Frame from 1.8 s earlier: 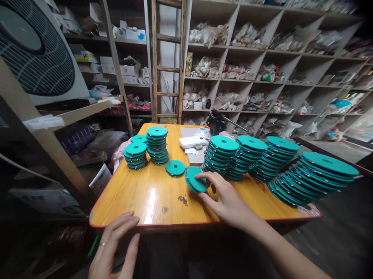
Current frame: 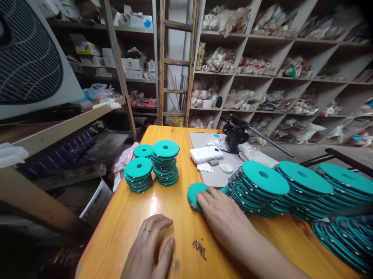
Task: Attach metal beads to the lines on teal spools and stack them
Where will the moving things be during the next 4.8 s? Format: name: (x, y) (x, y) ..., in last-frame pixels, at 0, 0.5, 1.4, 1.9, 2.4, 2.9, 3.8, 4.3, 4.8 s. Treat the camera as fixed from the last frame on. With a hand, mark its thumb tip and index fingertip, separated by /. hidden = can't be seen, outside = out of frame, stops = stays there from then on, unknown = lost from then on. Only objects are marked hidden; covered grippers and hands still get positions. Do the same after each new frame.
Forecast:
teal spool: (198, 195) (189, 193) (190, 174) stops
teal spool: (195, 205) (187, 204) (190, 183) stops
teal spool: (166, 148) (166, 148) (164, 145) (221, 227) (238, 243) (235, 242) stops
left hand: (168, 238)/(172, 226) (168, 238)/(173, 226) (160, 232)/(163, 220) (201, 251)/(204, 265) (208, 272)/outside (193, 244)/(193, 248) (217, 257)/(213, 259) (213, 255)/(212, 259) (216, 260)/(213, 261)
right hand: (212, 206)/(203, 208) (201, 203)/(195, 205) (158, 159)/(160, 152) (226, 254)/(215, 241) (229, 272)/(218, 263) (226, 260)/(224, 266) (231, 253)/(229, 262) (232, 253)/(232, 265) (228, 256)/(228, 266)

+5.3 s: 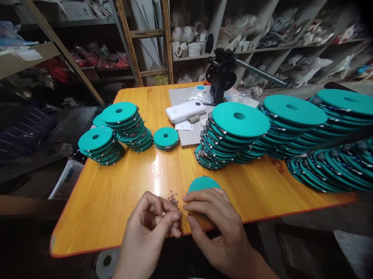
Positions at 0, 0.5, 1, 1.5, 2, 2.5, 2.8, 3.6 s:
teal spool: (204, 191) (205, 194) (205, 194) (205, 194) (205, 195) (204, 195) (207, 196) (211, 208)
left hand: (177, 208)/(160, 219) (194, 214)/(201, 210) (192, 212)/(197, 215) (193, 211)/(198, 215) (192, 214)/(197, 216) (194, 212)/(199, 216) (191, 218)/(198, 225) (186, 231)/(203, 232)
right hand: (192, 215)/(186, 211) (199, 212)/(195, 212) (204, 209)/(204, 214) (204, 208)/(203, 213) (204, 209)/(203, 214) (205, 212)/(201, 216) (208, 215)/(199, 214) (218, 228)/(224, 191)

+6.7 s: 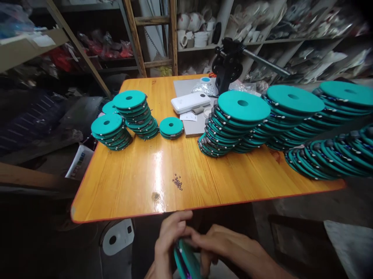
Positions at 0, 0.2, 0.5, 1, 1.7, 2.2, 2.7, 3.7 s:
teal spool: hidden (185, 242) (166, 127) (169, 112) (152, 168) (170, 140) (170, 120) (176, 125)

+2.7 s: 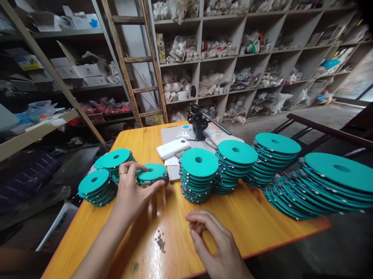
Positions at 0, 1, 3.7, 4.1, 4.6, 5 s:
teal spool: (151, 173) (161, 172) (152, 170) stops
teal spool: (117, 158) (117, 158) (115, 163) (158, 261) (205, 267) (197, 241)
left hand: (160, 179)/(146, 171) (166, 185)/(162, 162) (122, 176)/(119, 165) outside/(164, 253) (170, 273)/(180, 265) (163, 265)/(168, 269)

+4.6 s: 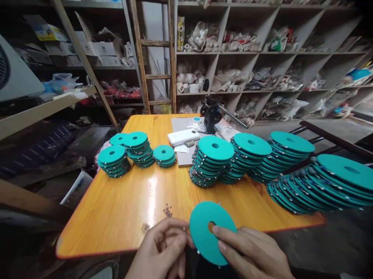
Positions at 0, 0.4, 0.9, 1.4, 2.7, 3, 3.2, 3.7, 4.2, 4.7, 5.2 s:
teal spool: (213, 231) (204, 214) (200, 210) (198, 207) (199, 207) (199, 207) (199, 207) (199, 208) (197, 207) stops
left hand: (183, 231)/(188, 230) (172, 229)/(176, 233) (160, 220)/(167, 217) (162, 210)/(163, 213) (151, 210)/(153, 214) (130, 207)/(141, 204) (165, 204)/(173, 202) (165, 205)/(167, 208) (172, 217)/(169, 218) (172, 220)/(173, 223) (172, 219)/(165, 217)
right hand: (231, 253)/(218, 248) (227, 223)/(209, 223) (184, 224)/(180, 231) (184, 220)/(180, 226) (184, 221)/(181, 227) (184, 221)/(181, 226) (184, 220)/(181, 226) (183, 219)/(180, 224) (184, 214)/(182, 221) (184, 216)/(181, 222) (183, 217)/(181, 223)

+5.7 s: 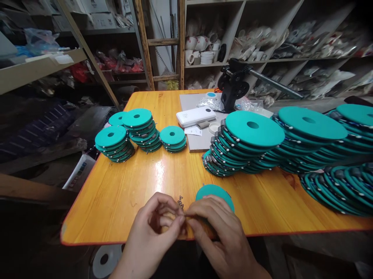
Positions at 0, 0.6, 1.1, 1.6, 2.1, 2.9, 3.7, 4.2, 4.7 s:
teal spool: (214, 202) (217, 207) (218, 211) (216, 208) (218, 208) (217, 208) (216, 207) (218, 211) (223, 222)
left hand: (185, 214)/(176, 213) (183, 212)/(163, 222) (203, 220)/(209, 215) (202, 220)/(208, 222) (202, 218)/(208, 224) (201, 219)/(207, 224) (199, 224)/(206, 233) (191, 237)/(204, 246) (204, 251)/(219, 256)
right hand: (192, 218)/(188, 219) (197, 222)/(192, 211) (212, 218)/(208, 220) (220, 222)/(217, 227) (218, 225)/(216, 227) (219, 226)/(216, 230) (218, 228)/(204, 226) (224, 236)/(220, 212) (224, 245)/(227, 202)

